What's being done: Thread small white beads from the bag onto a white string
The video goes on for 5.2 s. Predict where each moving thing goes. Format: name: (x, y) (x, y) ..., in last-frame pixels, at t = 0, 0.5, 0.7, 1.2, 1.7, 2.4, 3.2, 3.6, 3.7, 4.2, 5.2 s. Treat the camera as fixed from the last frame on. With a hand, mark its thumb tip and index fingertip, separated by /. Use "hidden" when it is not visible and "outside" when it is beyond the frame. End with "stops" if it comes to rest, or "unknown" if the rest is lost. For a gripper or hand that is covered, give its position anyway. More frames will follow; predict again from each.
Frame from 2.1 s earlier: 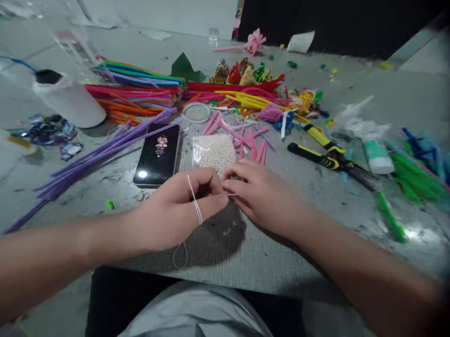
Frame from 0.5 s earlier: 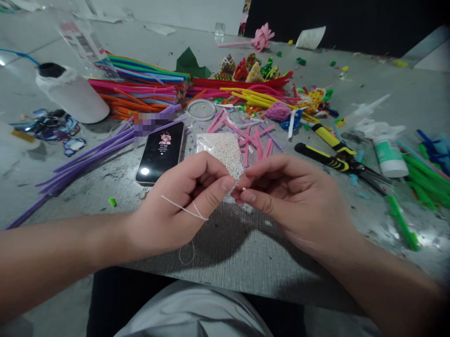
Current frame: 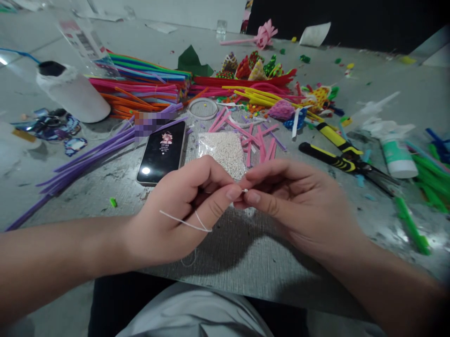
white string: (200, 225) (202, 227) (202, 230) (205, 229) (204, 228) (204, 227) (200, 218) (201, 220) (202, 221) (196, 218) (206, 211)
small white bead: (245, 191) (246, 194) (246, 196) (245, 197) (246, 198) (245, 199) (251, 195) (246, 201) (246, 201) (249, 199) hidden
left hand: (239, 190)/(230, 198) (240, 196)/(227, 205) (242, 199)/(227, 208) (241, 200)/(225, 210) (239, 201)/(226, 211) (239, 202)/(224, 211) (246, 190)/(221, 210) (250, 202)/(220, 209) (252, 206)/(221, 209) (245, 192)/(219, 206) (262, 185)/(237, 202)
right hand: (242, 201)/(252, 178) (242, 199)/(256, 182) (241, 201)/(254, 183) (242, 202)/(249, 186) (244, 198)/(250, 187) (245, 199)/(250, 188) (255, 198)/(251, 176) (249, 206)/(244, 177) (248, 205)/(243, 176) (248, 200)/(253, 177) (251, 190)/(250, 207)

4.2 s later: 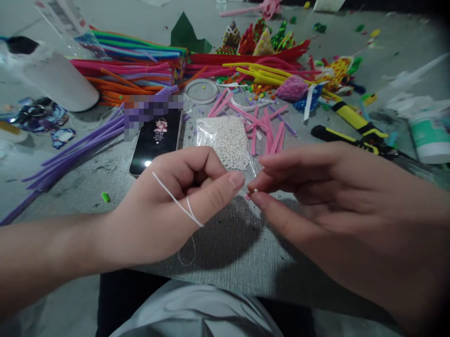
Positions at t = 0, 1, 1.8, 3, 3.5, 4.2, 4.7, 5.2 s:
white string: (192, 215) (203, 207) (214, 220) (200, 228) (201, 230) (200, 226) stops
small white bead: (255, 191) hidden hidden (261, 179) hidden hidden (249, 186) (248, 185)
left hand: (251, 184)/(220, 201) (273, 174)/(240, 195) (255, 192)/(244, 198) (241, 193)/(239, 197) (246, 194)/(240, 201) (248, 195)/(244, 205) (246, 194)/(238, 204) (243, 195)/(238, 205)
right hand: (254, 192)/(260, 165) (258, 180)/(257, 201) (254, 170)/(277, 178) (252, 179)/(254, 172) (253, 188)/(259, 180) (257, 186)/(255, 180) (244, 187)/(244, 183) (241, 187)/(242, 184)

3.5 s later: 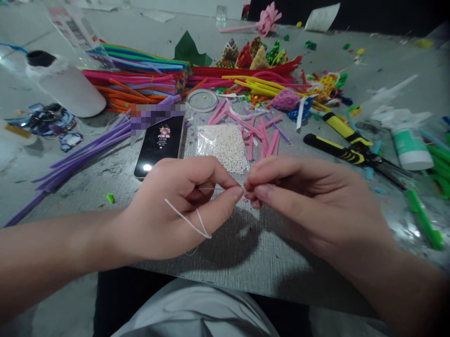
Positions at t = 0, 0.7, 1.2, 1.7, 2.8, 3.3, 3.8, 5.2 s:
white string: (202, 227) (201, 224) (203, 223) (204, 224) (206, 216) (207, 218) (207, 212) (199, 211)
left hand: (242, 195)/(237, 202) (244, 195)/(240, 205) (242, 195)/(235, 204) (240, 196)/(235, 205) (239, 196)/(235, 202) (236, 201)/(232, 204) (239, 195)/(238, 203) (237, 186)/(232, 195)
right hand: (249, 189)/(254, 182) (252, 187)/(250, 182) (241, 189)/(241, 185) (238, 188)/(239, 186) (244, 187)/(239, 184) (245, 190)/(244, 178) (248, 193)/(246, 185) (275, 175)/(266, 177)

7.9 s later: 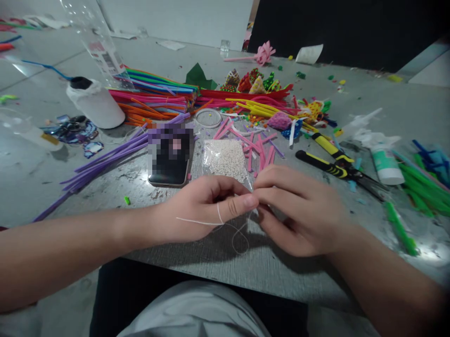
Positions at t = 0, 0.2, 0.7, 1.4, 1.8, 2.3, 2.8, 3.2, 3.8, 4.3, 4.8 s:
white string: (229, 224) (226, 223) (221, 221) (218, 224) (215, 232) (146, 150) (145, 173) (143, 175) (191, 249) (214, 218) (202, 208)
left hand: (270, 204)/(253, 210) (262, 207)/(243, 206) (268, 205)/(255, 194) (265, 206)/(234, 212) (261, 206)/(232, 213) (185, 135)/(170, 136) (171, 165)/(149, 164) (176, 163)/(158, 158) (240, 314)/(252, 264) (261, 212)/(235, 228) (247, 199)/(238, 216)
right hand: (260, 207)/(252, 212) (257, 205)/(252, 208) (250, 205)/(246, 202) (256, 204)/(259, 210) (262, 188)/(271, 216) (236, 189)/(235, 188) (237, 190)/(236, 190) (238, 190)/(232, 190) (230, 193)/(226, 189) (230, 190)/(233, 193) (233, 193)/(229, 191)

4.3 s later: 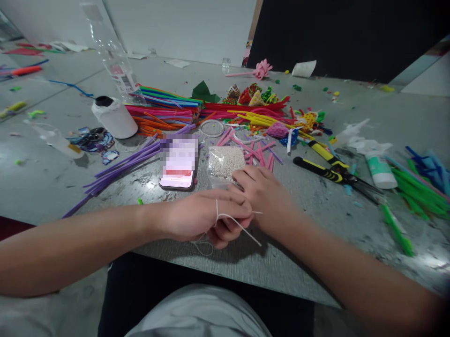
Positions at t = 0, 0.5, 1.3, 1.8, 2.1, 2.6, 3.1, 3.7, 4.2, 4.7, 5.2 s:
white string: (219, 216) (209, 207) (160, 146) (149, 131) (200, 208) (221, 216) (216, 217) (218, 211) (221, 214) (218, 216) (210, 212)
left hand: (260, 211)/(238, 225) (248, 199)/(240, 214) (181, 144)/(176, 153) (174, 132)/(171, 135) (245, 184)/(238, 206) (255, 195)/(248, 213) (253, 192)/(246, 202) (246, 181)/(237, 202) (253, 183)/(239, 194) (242, 184)/(234, 190) (229, 181)/(228, 182)
right hand: (233, 194)/(236, 197) (236, 196)/(232, 194) (261, 180)/(261, 178) (258, 183)/(257, 181) (261, 185)/(261, 182) (261, 203)/(253, 198) (255, 198)/(243, 195) (247, 183)/(245, 180) (247, 183)/(246, 179) (251, 180)/(250, 174) (245, 180)/(238, 176)

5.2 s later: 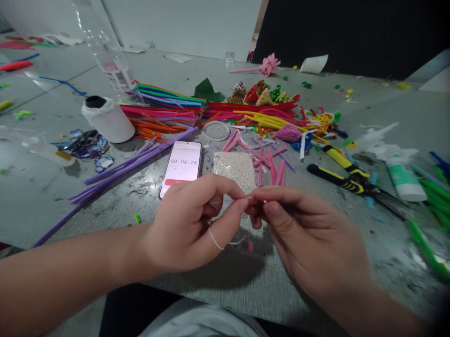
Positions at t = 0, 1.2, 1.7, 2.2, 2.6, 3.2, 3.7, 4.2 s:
white string: (219, 245) (224, 254) (224, 255) (226, 250) (228, 252) (225, 247) (222, 237) (232, 196)
small white bead: (264, 201) (257, 209) (255, 211) (254, 208) (254, 211) hidden hidden hidden
left hand: (243, 205)/(240, 206) (249, 215)/(244, 219) (251, 220)/(248, 222) (243, 212)/(244, 213) (251, 215)/(248, 218) (260, 217)/(251, 213) (254, 205)/(243, 208) (235, 179)/(221, 186)
right hand: (262, 204)/(253, 198) (257, 207)/(247, 205) (255, 209)/(246, 208) (259, 207)/(248, 205) (256, 210)/(250, 211) (257, 208)/(250, 212) (272, 196)/(265, 197) (337, 167)/(339, 178)

